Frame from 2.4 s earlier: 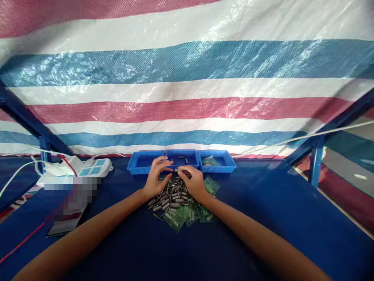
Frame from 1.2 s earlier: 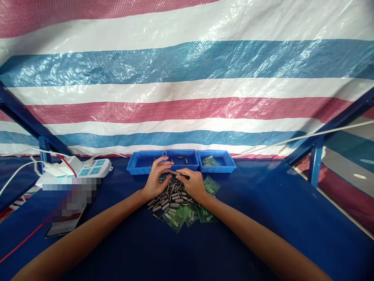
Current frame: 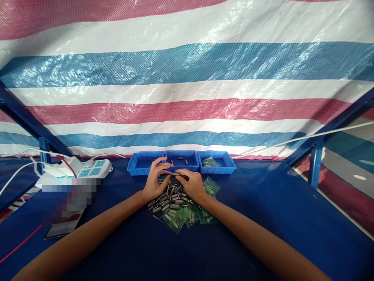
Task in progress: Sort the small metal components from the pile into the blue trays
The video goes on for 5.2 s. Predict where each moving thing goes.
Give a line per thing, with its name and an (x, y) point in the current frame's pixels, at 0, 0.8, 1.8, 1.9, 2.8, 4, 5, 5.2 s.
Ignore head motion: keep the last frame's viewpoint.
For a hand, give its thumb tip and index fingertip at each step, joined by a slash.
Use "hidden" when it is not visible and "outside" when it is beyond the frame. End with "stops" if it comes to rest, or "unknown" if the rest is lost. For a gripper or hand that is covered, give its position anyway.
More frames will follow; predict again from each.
right hand: (177, 176)/(174, 172) (177, 177)/(174, 174) (175, 178)/(174, 175) (175, 177)/(173, 174) (178, 177)/(174, 173) (177, 177)/(174, 174) (176, 177)/(176, 180) (175, 178)/(176, 181)

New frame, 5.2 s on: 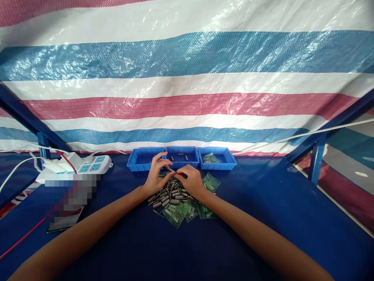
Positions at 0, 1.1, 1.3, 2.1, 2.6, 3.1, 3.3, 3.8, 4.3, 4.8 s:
silver metal cylinder sleeve: (174, 172) (173, 171) (172, 171) (171, 170) (170, 170) (171, 168) (171, 169) (171, 169) (172, 160) (175, 166)
left hand: (173, 173)/(171, 163) (172, 172)/(171, 163) (172, 172)/(171, 163) (171, 171)/(170, 163) (170, 170)/(170, 162) (171, 168)/(166, 158) (171, 169)/(167, 159) (171, 169)/(166, 158) (166, 159)/(162, 146) (167, 163)/(165, 156)

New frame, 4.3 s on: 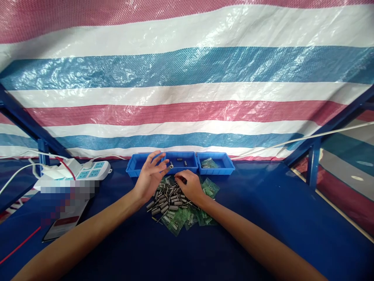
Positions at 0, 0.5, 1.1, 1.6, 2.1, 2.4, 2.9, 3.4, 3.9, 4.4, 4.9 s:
silver metal cylinder sleeve: (171, 165) (174, 171) (168, 172) (169, 170) (168, 173) (169, 173) (162, 181) (168, 170) (169, 172) (170, 176) (171, 177)
left hand: (165, 164)/(160, 152) (166, 169)/(164, 161) (166, 166)/(163, 160) (165, 165)/(165, 163) (167, 171)/(167, 165) (168, 168)/(167, 166) (166, 171)/(170, 173) (173, 168)/(173, 161) (171, 174)/(174, 168) (170, 173)/(170, 166) (173, 180)/(174, 170)

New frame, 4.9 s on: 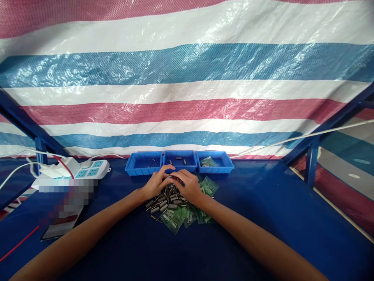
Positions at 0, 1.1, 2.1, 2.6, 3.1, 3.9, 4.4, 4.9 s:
left hand: (172, 179)/(174, 169) (172, 176)/(173, 171) (171, 176)/(174, 171) (171, 175)/(173, 170) (171, 175)/(174, 170) (171, 175)/(175, 169) (169, 174)/(172, 167) (168, 173)/(171, 167)
right hand: (173, 179)/(170, 175) (179, 172)/(179, 178) (177, 173)/(176, 177) (178, 173)/(176, 176) (178, 172)/(176, 176) (178, 173)/(176, 176) (177, 174)/(173, 169) (174, 177)/(172, 176)

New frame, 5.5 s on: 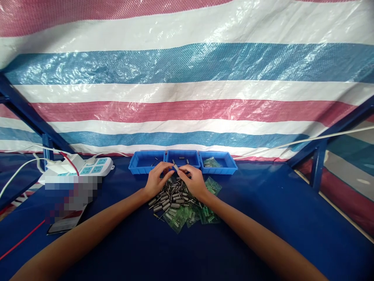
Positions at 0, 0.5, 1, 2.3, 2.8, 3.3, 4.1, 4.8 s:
silver metal cylinder sleeve: (176, 167) (177, 168) (175, 169) (187, 158) stops
right hand: (179, 171)/(177, 172) (181, 168)/(179, 169) (177, 171)/(177, 177) (189, 159)/(187, 162) (187, 162)/(186, 164) (185, 175)/(185, 176) (184, 172)/(184, 175) (181, 174)/(178, 177)

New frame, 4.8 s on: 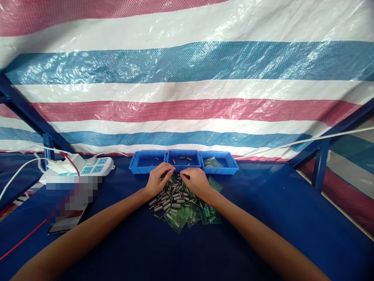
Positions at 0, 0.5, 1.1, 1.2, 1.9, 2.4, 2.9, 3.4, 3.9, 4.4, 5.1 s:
left hand: (172, 171)/(176, 170) (172, 171)/(175, 170) (174, 173)/(176, 172) (174, 173)/(176, 172) (170, 170)/(175, 169) (170, 171)/(173, 165) (173, 172)/(173, 170) (172, 172)/(172, 175) (172, 173)/(172, 179) stops
right hand: (182, 174)/(179, 177) (182, 175)/(180, 179) (183, 166)/(182, 171) (183, 166)/(182, 170) (181, 171)/(181, 179) (181, 169)/(177, 169) (181, 169)/(180, 176) (172, 181)/(180, 189) (168, 188)/(183, 193) (168, 186)/(174, 181) (171, 183)/(173, 182)

